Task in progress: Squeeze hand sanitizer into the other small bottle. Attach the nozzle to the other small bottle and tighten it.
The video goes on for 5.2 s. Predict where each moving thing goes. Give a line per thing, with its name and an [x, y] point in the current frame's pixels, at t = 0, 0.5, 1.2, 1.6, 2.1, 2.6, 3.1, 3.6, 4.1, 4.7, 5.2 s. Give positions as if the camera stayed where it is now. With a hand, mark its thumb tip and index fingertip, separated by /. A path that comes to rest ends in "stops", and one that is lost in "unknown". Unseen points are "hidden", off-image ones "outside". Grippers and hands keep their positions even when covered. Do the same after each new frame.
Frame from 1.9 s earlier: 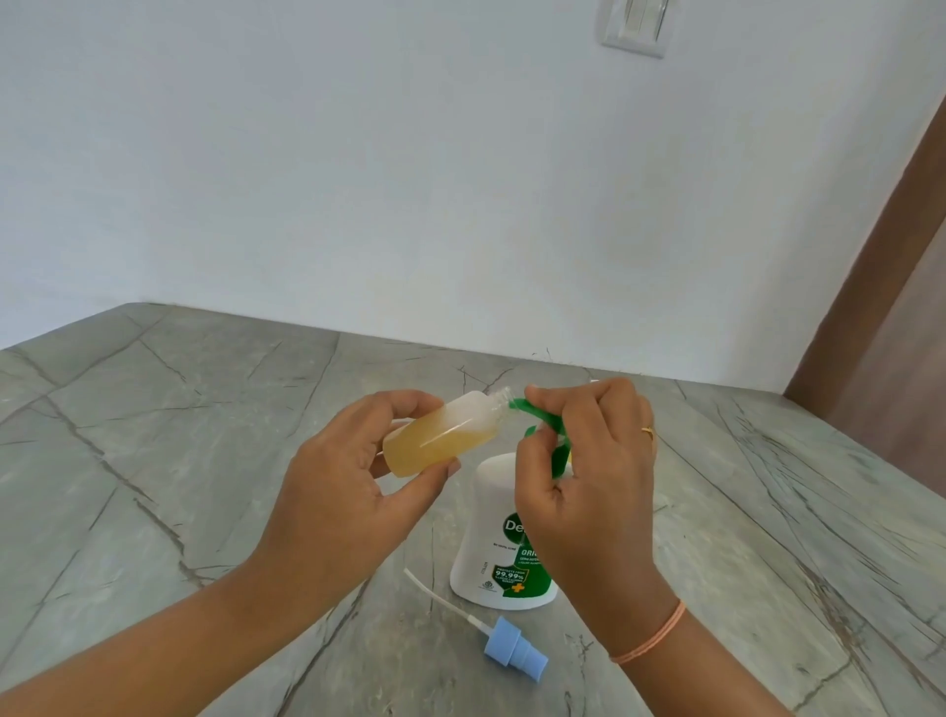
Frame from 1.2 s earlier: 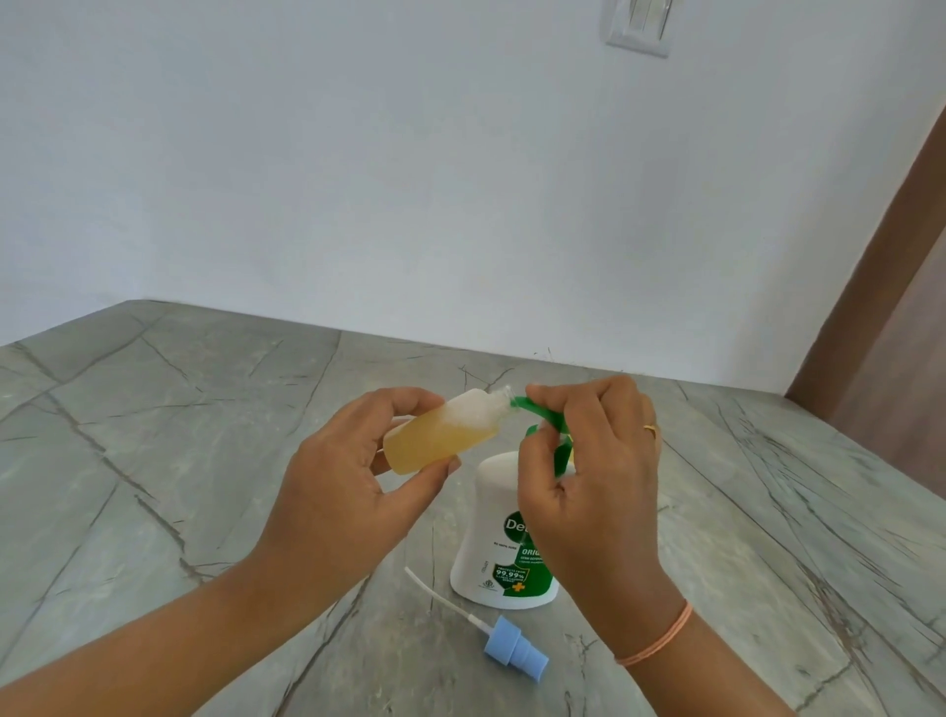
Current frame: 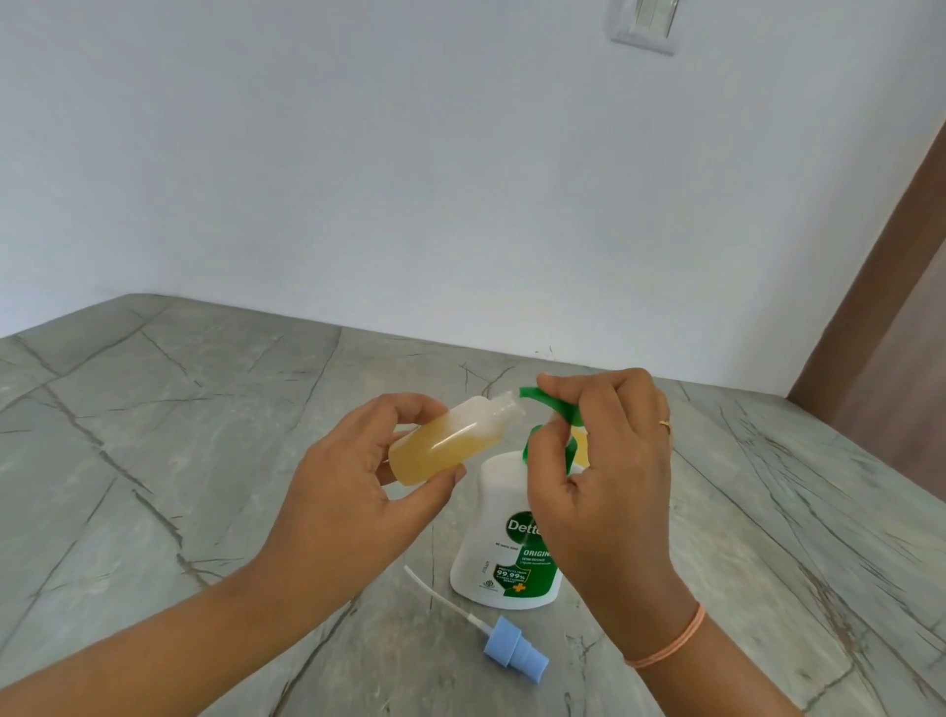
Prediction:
small clear bottle for the blue nozzle: [449, 439] [452, 443] [451, 443] [449, 444] [436, 473] [413, 508] [392, 526] [395, 536] stops
blue spray nozzle with dip tube: [513, 648] [513, 648] [513, 648] [513, 648] [513, 648] [513, 648] [505, 647] [547, 520] [492, 455] [400, 475] [396, 492]
white Dettol bottle with green pump: [513, 528] [515, 527] [513, 528] [511, 529] [488, 564] stops
left hand: [470, 480]/[457, 422] [469, 482]/[460, 424] [467, 480]/[455, 420] [469, 479]/[456, 426] [458, 506]/[445, 447] [446, 534]/[418, 477] [430, 551]/[390, 497] [426, 558]/[398, 499] [422, 560]/[404, 512] [413, 567]/[408, 513] [417, 567]/[405, 502]
right hand: [557, 414]/[538, 386] [555, 415]/[536, 383] [557, 416]/[537, 386] [553, 420]/[532, 388] [543, 436]/[551, 350] [506, 594]/[503, 591] [469, 623]/[470, 592] [505, 521]/[505, 527] [456, 449]/[467, 473] [393, 467]/[370, 455] [357, 478]/[413, 483]

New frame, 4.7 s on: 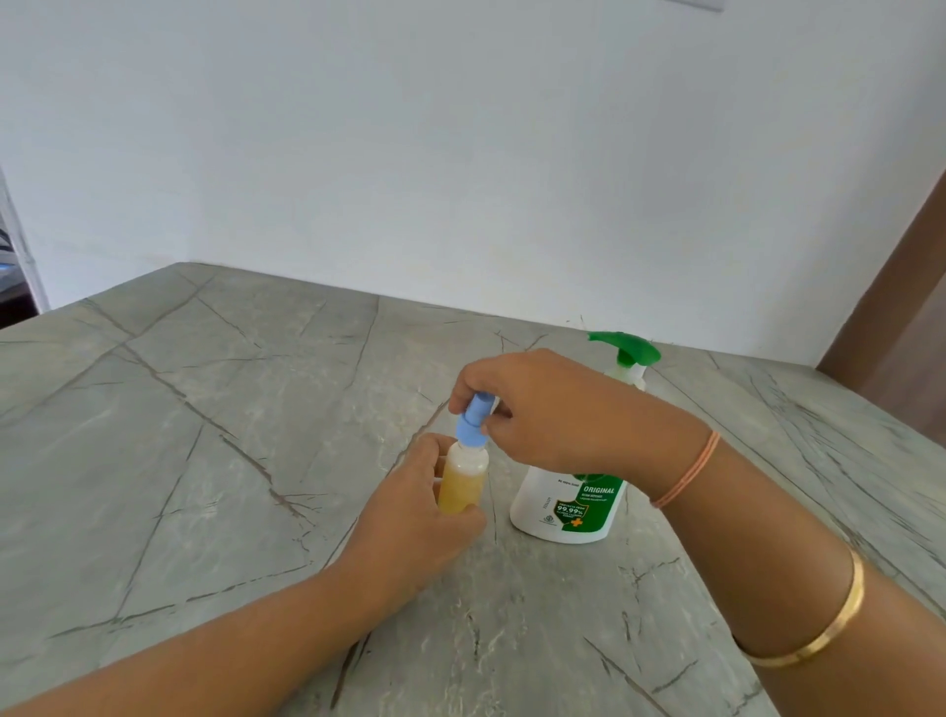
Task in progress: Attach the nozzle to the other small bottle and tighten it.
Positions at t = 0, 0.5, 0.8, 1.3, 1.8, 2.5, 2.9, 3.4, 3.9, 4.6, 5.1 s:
left hand: [480, 504]/[474, 456] [484, 504]/[472, 446] [489, 502]/[475, 452] [486, 504]/[478, 456] [486, 503]/[476, 452] [482, 499]/[479, 461] [483, 501]/[475, 455] [479, 513]/[488, 459] [478, 512]/[492, 474] [476, 507]/[490, 485] [476, 514]/[483, 491]
right hand: [469, 410]/[445, 401] [436, 420]/[488, 424] [461, 431]/[448, 420] [446, 435]/[454, 423] [442, 421]/[453, 408] [432, 442]/[428, 391] [445, 428]/[433, 399] [457, 430]/[442, 395] [446, 430]/[459, 381] [447, 440]/[446, 430] [446, 443]/[439, 432]

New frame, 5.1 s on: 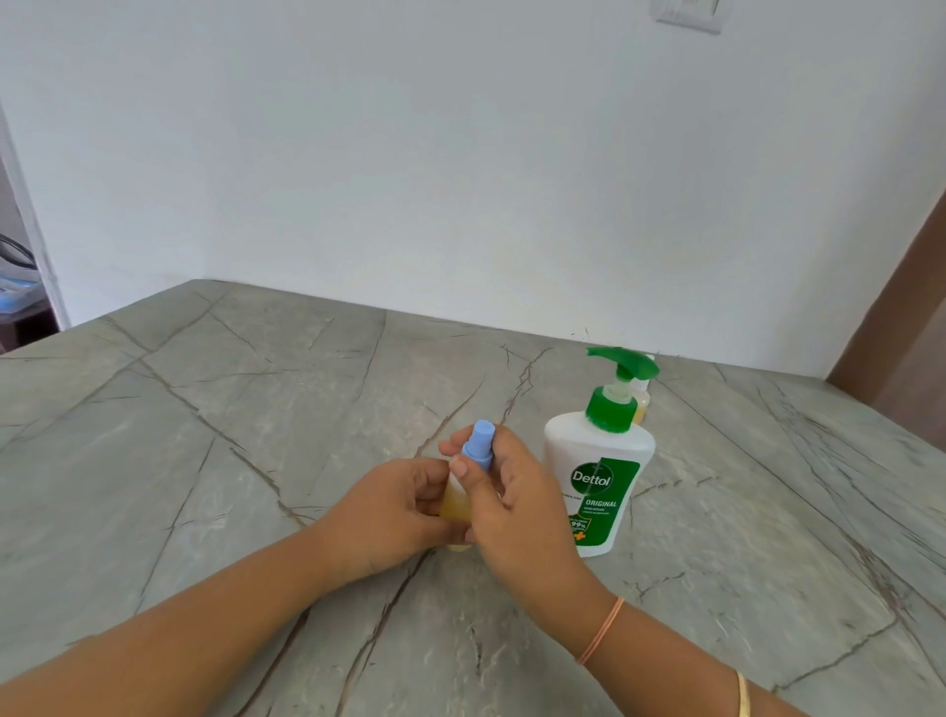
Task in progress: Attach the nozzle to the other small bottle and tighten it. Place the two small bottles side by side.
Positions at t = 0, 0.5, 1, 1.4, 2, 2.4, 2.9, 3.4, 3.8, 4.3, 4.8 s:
small clear bottle for the blue nozzle: [457, 504] [453, 506] [457, 504] [450, 505] [445, 499] [471, 497] [682, 552] [686, 446] [662, 419] stops
blue spray nozzle with dip tube: [479, 445] [467, 443] [476, 443] [478, 448] [476, 448] [482, 444] [716, 486] [707, 402] [680, 377] stops
left hand: [479, 527]/[486, 504] [471, 531]/[484, 501] [487, 532]/[478, 514] [471, 520]/[461, 512] [460, 495]/[449, 515] [497, 524]/[483, 502] [567, 590]/[509, 455] [557, 566]/[515, 446] [539, 537]/[515, 445] [526, 528]/[512, 455] [528, 520]/[512, 445]
right hand: [449, 456]/[442, 445] [436, 454]/[434, 436] [455, 460]/[442, 439] [452, 461]/[447, 445] [448, 453]/[448, 453] [451, 484]/[472, 465] [675, 519]/[704, 534] [686, 422]/[697, 426] [661, 395]/[673, 393] [654, 399]/[672, 384] [675, 422]/[665, 411]

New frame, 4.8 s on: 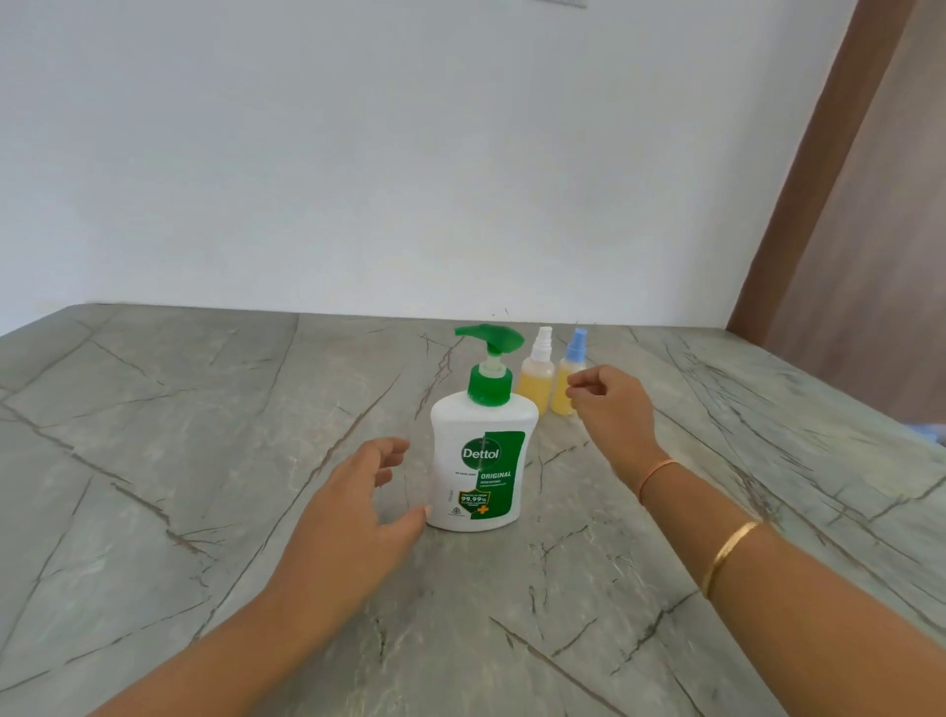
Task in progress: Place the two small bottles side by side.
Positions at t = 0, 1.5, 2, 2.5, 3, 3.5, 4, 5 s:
small clear bottle for the blue nozzle: [566, 387] [566, 387] [566, 387] [570, 386] [540, 385] [419, 370] [402, 352] [395, 339]
blue spray nozzle with dip tube: [576, 346] [576, 346] [576, 346] [579, 346] [547, 342] [419, 328] [402, 315] [396, 302]
white Dettol bottle with green pump: [480, 454] [669, 401] stops
small spray bottle with white nozzle: [537, 375] [537, 375] [537, 375] [541, 377] [515, 372] [389, 361] [375, 343] [371, 328]
left hand: [433, 505]/[412, 434] [654, 428]/[634, 408] [601, 423]/[578, 383] [537, 393]/[502, 349] [522, 382]/[504, 360] [397, 371]/[380, 346] [380, 352]/[366, 334] [397, 365]/[346, 316]
right hand: [578, 388]/[567, 378] [684, 409]/[692, 377] [716, 369]/[727, 348] [577, 398]/[592, 343] [537, 376]/[545, 352] [411, 367]/[417, 346] [396, 358]/[400, 332] [398, 371]/[422, 333]

